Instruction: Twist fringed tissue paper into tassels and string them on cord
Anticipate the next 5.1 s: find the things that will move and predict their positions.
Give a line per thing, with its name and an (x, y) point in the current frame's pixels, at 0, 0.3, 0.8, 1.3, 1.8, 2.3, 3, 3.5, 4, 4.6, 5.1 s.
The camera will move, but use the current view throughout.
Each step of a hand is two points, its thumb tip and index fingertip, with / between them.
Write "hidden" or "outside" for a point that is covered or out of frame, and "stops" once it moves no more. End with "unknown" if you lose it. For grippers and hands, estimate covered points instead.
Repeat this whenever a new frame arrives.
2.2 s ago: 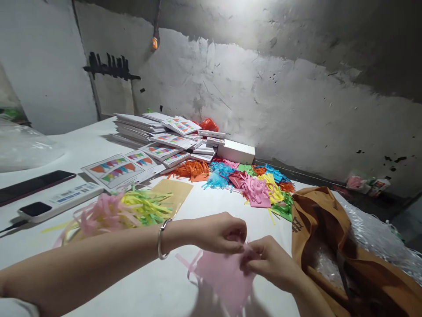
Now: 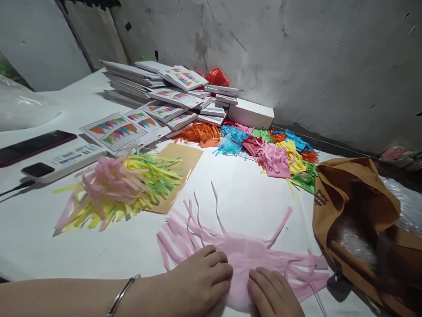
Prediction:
pink fringed tissue paper: (240, 264) (242, 255) (241, 251) (244, 248) (242, 263) (241, 259) (240, 265) (243, 263) (235, 261) (241, 264) (242, 265)
right hand: (263, 294)/(248, 285) (260, 260)/(257, 272) (253, 240)/(257, 252) (258, 267)/(244, 260) (258, 270)/(252, 277) (258, 253)/(253, 254) (261, 274)/(251, 279) (261, 265)/(254, 263) (243, 263)/(236, 272) (259, 264)/(254, 273) (257, 263)/(248, 270)

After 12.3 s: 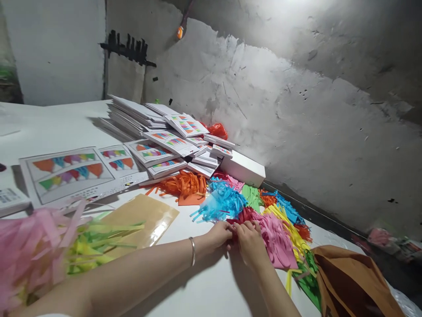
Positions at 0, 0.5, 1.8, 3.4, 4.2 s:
red fringed tissue paper: (241, 224) (241, 231) (243, 229) outside outside
red fringed tissue paper: (241, 224) (241, 231) (243, 229) outside outside
left hand: (239, 232)/(238, 237) (239, 237)/(237, 236) (239, 240)/(242, 241) outside outside
right hand: (241, 234)/(233, 230) (240, 243)/(238, 246) (247, 242)/(244, 245) outside unknown

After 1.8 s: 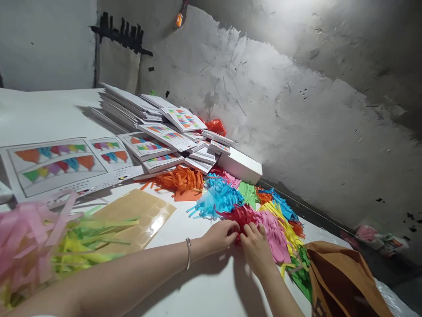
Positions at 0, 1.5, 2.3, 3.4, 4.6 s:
red fringed tissue paper: (240, 225) outside outside outside hidden
red fringed tissue paper: (240, 225) outside outside hidden hidden
left hand: (235, 235)/(239, 237) outside outside unknown
right hand: (243, 238)/(240, 241) outside outside unknown

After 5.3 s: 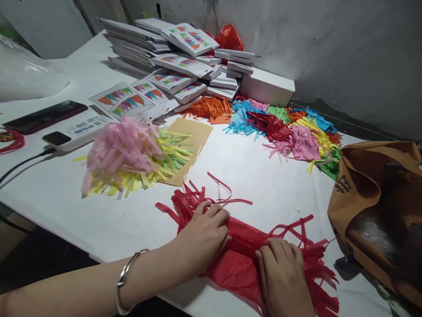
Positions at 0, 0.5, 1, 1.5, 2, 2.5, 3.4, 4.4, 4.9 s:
red fringed tissue paper: (243, 247) (241, 246) (242, 248) (239, 247) (241, 250) (245, 250) (244, 246) (246, 249) (290, 256)
red fringed tissue paper: (237, 262) (235, 262) (237, 263) (233, 263) (236, 265) (240, 267) (239, 259) (240, 267) (249, 223)
left hand: (230, 233)/(222, 239) (232, 235)/(231, 238) (232, 243)/(223, 245) (229, 232)/(227, 238) (233, 239)/(229, 243) (233, 236)/(231, 238) (234, 233)/(235, 238) (238, 234)/(235, 240) (241, 267)/(246, 245)
right hand: (264, 252)/(258, 260) (256, 252)/(243, 254) (264, 256)/(254, 256) (254, 261)/(241, 249) (259, 260)/(246, 250) (262, 243)/(256, 252) (256, 244)/(248, 253) (256, 242)/(248, 244) (331, 250)/(326, 244)

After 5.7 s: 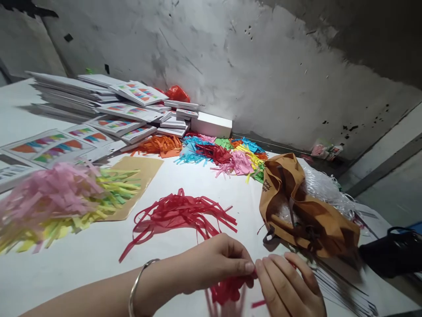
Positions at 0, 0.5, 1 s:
red fringed tissue paper: (232, 284) (259, 290) (269, 288)
left hand: (263, 271)/(251, 285) (278, 278)/(265, 279) (285, 270)/(267, 274)
right hand: (269, 283)/(253, 267) (280, 270)/(273, 265) unknown

